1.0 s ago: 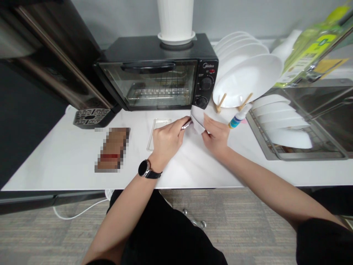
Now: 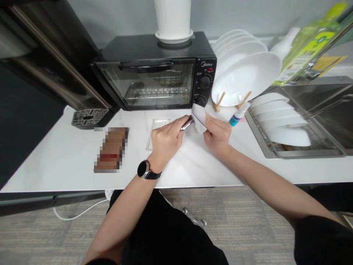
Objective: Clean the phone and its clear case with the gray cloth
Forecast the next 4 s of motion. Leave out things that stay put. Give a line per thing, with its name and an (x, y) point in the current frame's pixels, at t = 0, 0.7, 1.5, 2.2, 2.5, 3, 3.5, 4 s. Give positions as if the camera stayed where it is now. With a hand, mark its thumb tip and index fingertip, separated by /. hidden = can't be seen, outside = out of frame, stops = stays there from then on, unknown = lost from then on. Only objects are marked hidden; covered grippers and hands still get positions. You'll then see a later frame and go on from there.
gray cloth: (199, 118) (198, 121) (189, 133) (187, 135) (188, 133) (198, 118) (187, 136) (198, 118)
left hand: (183, 126)/(189, 117) (183, 127)/(189, 123) (182, 130)/(185, 135) (185, 130)/(186, 134) (185, 130)/(186, 134) (185, 127)/(190, 120) (186, 131)/(186, 135) (186, 127)/(190, 118)
right hand: (205, 124)/(191, 116) (203, 127)/(189, 124) (194, 136)/(182, 134) (195, 137)/(181, 134) (194, 137)/(182, 133) (206, 125)/(190, 117) (194, 137)/(181, 135) (205, 124)/(191, 115)

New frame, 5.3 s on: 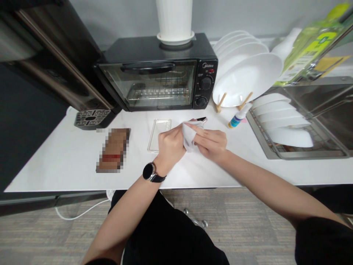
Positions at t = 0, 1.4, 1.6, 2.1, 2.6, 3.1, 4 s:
pink smartphone: (192, 121) (189, 127) (176, 118) (186, 135) (189, 135) (188, 136) (190, 138)
gray cloth: (190, 137) (201, 120) (204, 120) (210, 121) (206, 119) (207, 127) (197, 122)
left hand: (188, 131)/(187, 138) (187, 129)/(186, 128) (173, 113)/(166, 106) (169, 100)/(193, 103) (174, 110)/(192, 108) (171, 109)/(191, 114) (175, 110)/(195, 113)
right hand: (198, 136)/(184, 133) (205, 127)/(194, 122) (217, 118)/(203, 113) (216, 119)/(206, 116) (211, 117)/(203, 114) (210, 123)/(199, 119) (201, 122)/(190, 114)

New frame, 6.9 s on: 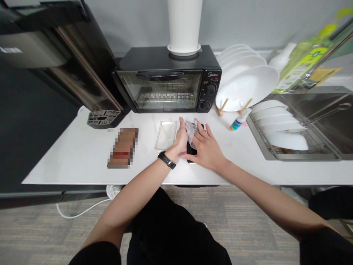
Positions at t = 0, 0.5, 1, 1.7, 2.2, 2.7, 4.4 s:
pink smartphone: (192, 146) (195, 140) (193, 143) (195, 141) (194, 142) (192, 145) (196, 140)
gray cloth: (191, 132) (202, 153) (200, 130) (196, 160) (203, 136) (191, 129) (193, 146)
left hand: (183, 118)/(199, 122) (183, 119)/(200, 121) (187, 122)/(195, 123) (185, 121)/(200, 121) (187, 122)/(200, 122) (189, 122)/(197, 118) (186, 121)/(203, 121)
right hand: (180, 155)/(186, 133) (190, 177)/(197, 159) (186, 148)/(193, 129) (187, 184)/(192, 164) (189, 153)/(197, 135) (176, 149)/(185, 133) (179, 168)/(187, 149)

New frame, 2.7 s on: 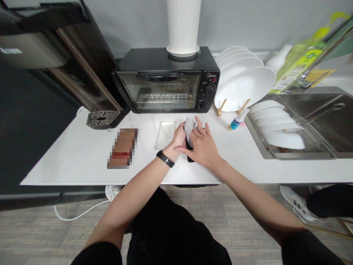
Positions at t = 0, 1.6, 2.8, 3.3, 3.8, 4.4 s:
pink smartphone: (191, 145) (195, 140) (192, 146) (195, 141) stops
gray cloth: (190, 129) (192, 145) (192, 133) (201, 162) (200, 134) (192, 151)
right hand: (175, 149)/(184, 133) (179, 167)/(186, 149) (178, 153)/(186, 136) (189, 183)/(195, 162) (187, 148)/(194, 133) (182, 177)/(187, 153)

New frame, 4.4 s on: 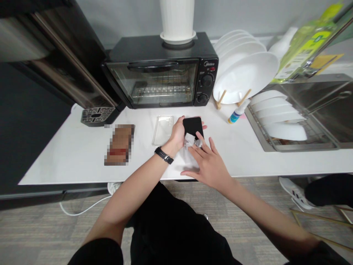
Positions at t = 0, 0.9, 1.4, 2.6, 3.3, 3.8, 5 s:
pink smartphone: (194, 133) (192, 140) (193, 135) (193, 137) (193, 137) (193, 140) (192, 141)
gray cloth: (191, 146) (196, 127) (191, 141) (191, 132) (203, 148) (191, 129) (195, 131)
left hand: (185, 116)/(200, 116) (185, 116)/(192, 118) (185, 117)/(200, 116) (187, 118)/(200, 116) (186, 117)/(201, 118) (188, 118)/(197, 117) (189, 118)/(194, 118)
right hand: (181, 172)/(186, 148) (182, 143)/(190, 125) (178, 165)/(185, 142) (175, 155)/(183, 133) (190, 162)/(196, 144) (176, 149)/(184, 127) (181, 148)/(188, 129)

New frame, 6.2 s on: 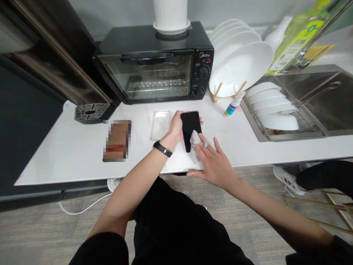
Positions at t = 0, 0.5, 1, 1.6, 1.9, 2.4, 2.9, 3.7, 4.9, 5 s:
pink smartphone: (192, 130) (190, 130) (190, 131) (189, 131) (187, 124) (207, 125) (207, 131) (191, 135) stops
gray cloth: (196, 144) (188, 135) (190, 132) (221, 130) (237, 133) stops
clear phone case: (161, 125) (161, 125) (161, 125) (161, 125) (161, 125) (162, 126) (190, 134) (185, 127) stops
left hand: (184, 112)/(197, 110) (184, 113)/(196, 111) (183, 112)/(194, 110) (180, 110)/(195, 109) (173, 105)/(188, 101) (166, 140)/(165, 132) (194, 151)/(186, 131) (186, 149)/(182, 129) (193, 156)/(183, 133) (193, 154)/(181, 133)
right hand: (185, 173)/(191, 146) (175, 167)/(183, 137) (174, 161)/(183, 130) (218, 132)/(215, 122) (185, 142)/(201, 116) (205, 138)/(210, 120) (206, 143)/(212, 123) (179, 138)/(199, 136) (193, 155)/(194, 130) (193, 155)/(194, 129)

